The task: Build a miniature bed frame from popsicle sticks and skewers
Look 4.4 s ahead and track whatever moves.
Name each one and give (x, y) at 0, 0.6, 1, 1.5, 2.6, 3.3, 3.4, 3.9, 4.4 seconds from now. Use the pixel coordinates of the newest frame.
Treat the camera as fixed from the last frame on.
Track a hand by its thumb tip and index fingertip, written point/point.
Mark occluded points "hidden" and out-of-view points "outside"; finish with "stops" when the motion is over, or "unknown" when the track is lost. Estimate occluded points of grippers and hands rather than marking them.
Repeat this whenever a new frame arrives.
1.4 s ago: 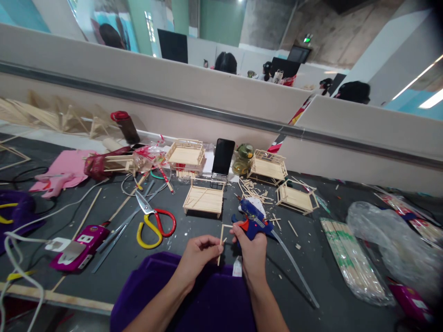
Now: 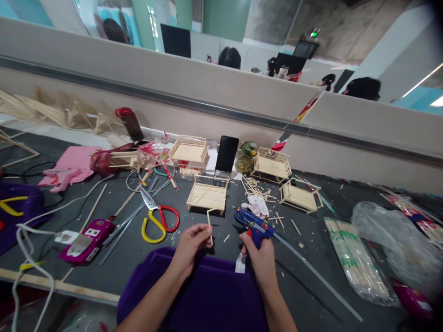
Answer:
blue hot glue gun: (259, 234) (263, 238) (269, 243) (284, 240) (252, 229) (252, 232) (252, 232) (244, 232) (245, 229)
long wooden skewer piece: (210, 228) (211, 228) (212, 229) (228, 241) (221, 239) (221, 242) (221, 242) (220, 243) (216, 245)
short wooden skewer piece: (212, 210) (212, 210) (214, 211) (232, 226) (228, 233) (229, 238) (229, 238) (228, 238) (224, 235)
left hand: (213, 229)/(212, 230) (215, 229)/(214, 229) (217, 231)/(215, 232) (234, 242)/(231, 246) (223, 245)/(222, 248) (219, 250)/(220, 253) (219, 251)/(221, 253) (221, 251)/(219, 254) (221, 249)/(220, 250)
right hand: (244, 234)/(244, 234) (252, 243)/(247, 246) (257, 248)/(253, 249) (271, 241)/(265, 242) (239, 231)/(240, 229) (238, 230)/(238, 230) (238, 230)/(238, 230) (233, 233)/(232, 230) (234, 232)/(232, 230)

